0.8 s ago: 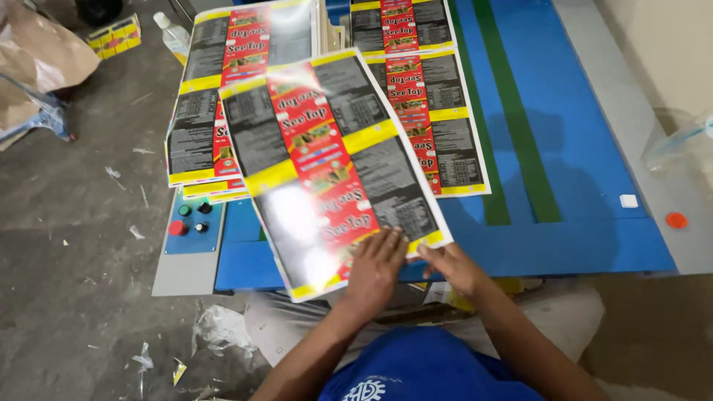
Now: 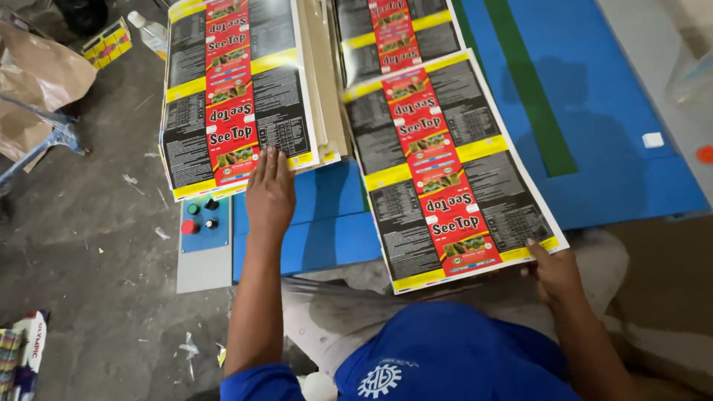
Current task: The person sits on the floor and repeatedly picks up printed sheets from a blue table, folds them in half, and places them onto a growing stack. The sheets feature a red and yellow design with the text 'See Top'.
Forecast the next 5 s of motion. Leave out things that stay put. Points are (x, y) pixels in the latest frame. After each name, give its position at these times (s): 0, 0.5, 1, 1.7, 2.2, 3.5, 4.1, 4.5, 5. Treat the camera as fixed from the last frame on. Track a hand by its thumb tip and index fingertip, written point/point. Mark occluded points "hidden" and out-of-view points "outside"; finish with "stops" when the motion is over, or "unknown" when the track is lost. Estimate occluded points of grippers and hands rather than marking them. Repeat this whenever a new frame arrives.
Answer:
See Top printed sheet: (440, 173) (422, 136) (402, 78) (402, 78) (402, 78) hidden hidden hidden hidden
See Top printed sheet: (231, 78) (254, 101) (259, 111) (353, 170) (444, 166) (375, 59) stops
See Top printed sheet: hidden hidden (222, 81) (222, 81) (222, 81) (276, 178) (375, 200) (395, 195) (374, 169)
black control knob: (212, 224) (212, 224) (212, 224) (212, 224) (212, 224) (212, 224) (207, 230) (203, 234) (198, 237)
left hand: (291, 169)/(277, 152) (311, 188)/(307, 179) (323, 201)/(319, 186) (335, 199)/(327, 175) (277, 174)/(270, 158) (403, 258)/(399, 237) (219, 232)/(198, 236) (210, 229)/(201, 232) (244, 209)/(226, 202)
right hand: (528, 242)/(529, 234) (502, 236)/(504, 237) (495, 198)/(495, 188) (478, 223)/(475, 216) (544, 249)/(540, 243) (431, 222)/(432, 221) (555, 262)/(553, 249) (555, 270)/(555, 256) (507, 236)/(508, 223)

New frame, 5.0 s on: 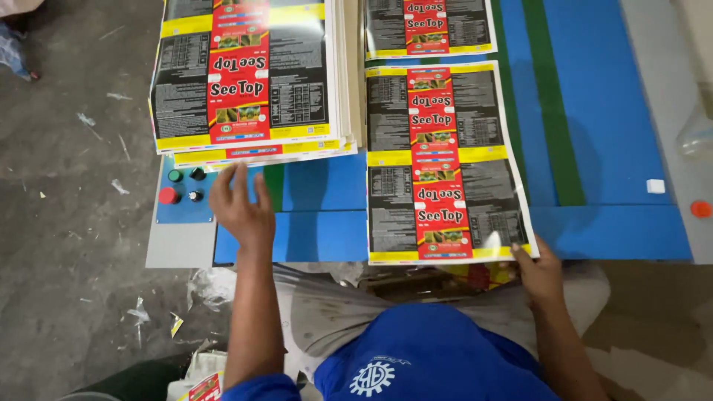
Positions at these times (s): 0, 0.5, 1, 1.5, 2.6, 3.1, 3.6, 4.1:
See Top printed sheet: (437, 159) outside stops
See Top printed sheet: (242, 33) (242, 33) (258, 36) (387, 100) (469, 162) (461, 122) (506, 74) (506, 74)
See Top printed sheet: hidden hidden hidden (218, 12) (256, 34) (248, 30) (259, 42) (339, 119)
left hand: (256, 174)/(237, 164) (277, 156)/(274, 137) (265, 135)/(266, 126) (387, 215)/(394, 191) (285, 141)/(286, 130) (284, 143)/(284, 131) (287, 141)/(287, 134) (405, 230)/(407, 211)
right hand: (513, 246)/(515, 233) (514, 213)/(525, 203) (490, 233)/(485, 221) (412, 211)/(400, 198) (502, 259)/(494, 261) (479, 207)/(476, 206) (464, 230)/(460, 216) (414, 215)/(405, 214)

